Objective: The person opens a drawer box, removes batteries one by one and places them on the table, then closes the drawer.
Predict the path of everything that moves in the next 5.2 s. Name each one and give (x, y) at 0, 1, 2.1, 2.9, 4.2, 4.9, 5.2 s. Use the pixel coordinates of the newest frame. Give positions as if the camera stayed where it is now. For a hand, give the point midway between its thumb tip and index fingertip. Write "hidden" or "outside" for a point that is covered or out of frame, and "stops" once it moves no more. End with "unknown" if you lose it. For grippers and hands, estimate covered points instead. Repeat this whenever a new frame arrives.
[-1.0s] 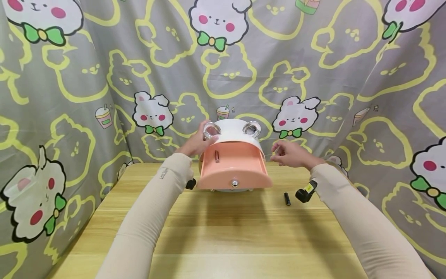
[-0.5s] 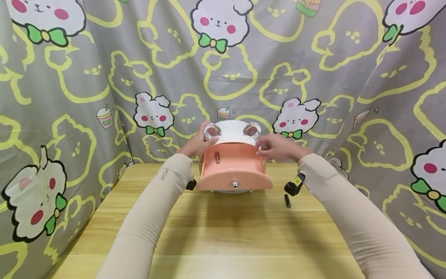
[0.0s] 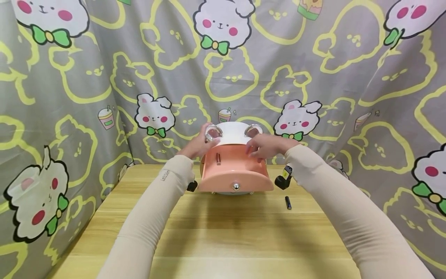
pink and black battery: (218, 159) (218, 159) (218, 159) (233, 161) (243, 158) (245, 160) (247, 157)
right hand: (249, 156) (236, 160) (228, 162) (236, 167) (245, 168) (245, 165) (247, 161)

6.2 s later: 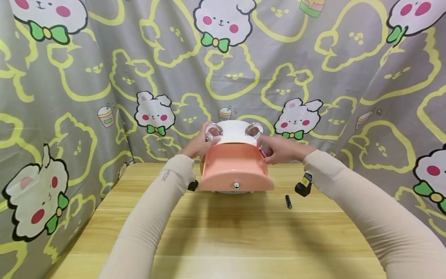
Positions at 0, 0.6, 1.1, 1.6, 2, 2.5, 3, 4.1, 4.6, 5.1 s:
pink and black battery: (263, 153) (274, 158) (282, 166) (289, 176) (291, 182) (294, 189) (296, 196) (296, 199) stops
right hand: (262, 157) (273, 162) (281, 170) (289, 180) (291, 187) (293, 194) (296, 201) (296, 204) stops

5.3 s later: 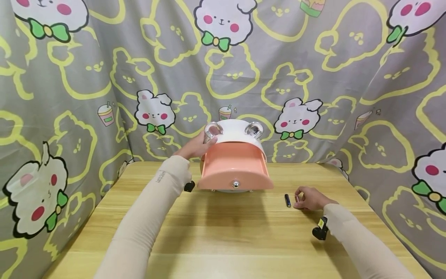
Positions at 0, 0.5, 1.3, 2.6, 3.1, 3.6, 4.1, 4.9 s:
pink drawer with silver knob: (236, 174) (236, 174) (235, 172) (234, 156) (233, 154) stops
left hand: (214, 133) (212, 145) (215, 156) (216, 149) (216, 147) stops
right hand: (296, 203) (297, 196) (281, 187) (263, 185) (253, 183) (241, 180) (235, 178) (231, 177)

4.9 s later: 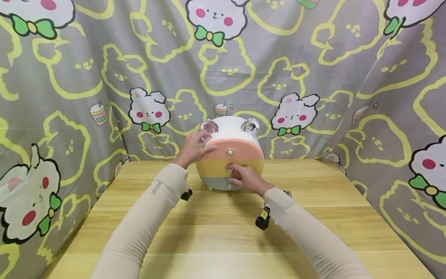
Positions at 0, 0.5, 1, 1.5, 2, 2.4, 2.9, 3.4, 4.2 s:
yellow drawer with silver knob: (229, 169) (229, 170) (230, 171) (231, 174) (231, 176) (233, 178) (234, 180) (234, 182) (234, 185)
right hand: (227, 176) (227, 176) (227, 179) (228, 184) (229, 188) (230, 190) (232, 193) (232, 196) (232, 198)

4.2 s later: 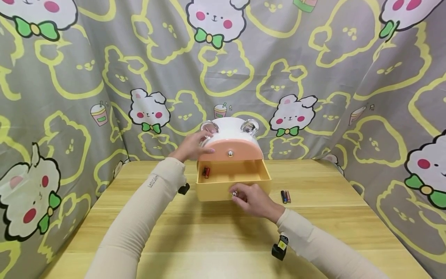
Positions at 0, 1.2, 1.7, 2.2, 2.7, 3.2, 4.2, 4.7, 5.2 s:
right hand: (231, 197) (231, 200) (230, 199) (225, 190) (220, 180) (222, 176) (223, 176) unknown

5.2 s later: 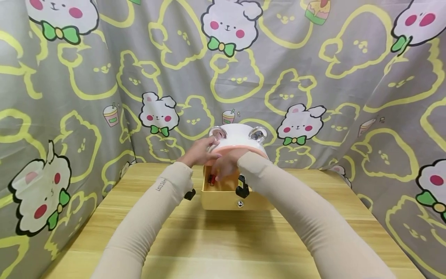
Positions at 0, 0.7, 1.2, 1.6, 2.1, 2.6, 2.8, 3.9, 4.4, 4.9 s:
red battery: (213, 181) (212, 182) (213, 183) hidden hidden hidden hidden (226, 177) (230, 175) (233, 172)

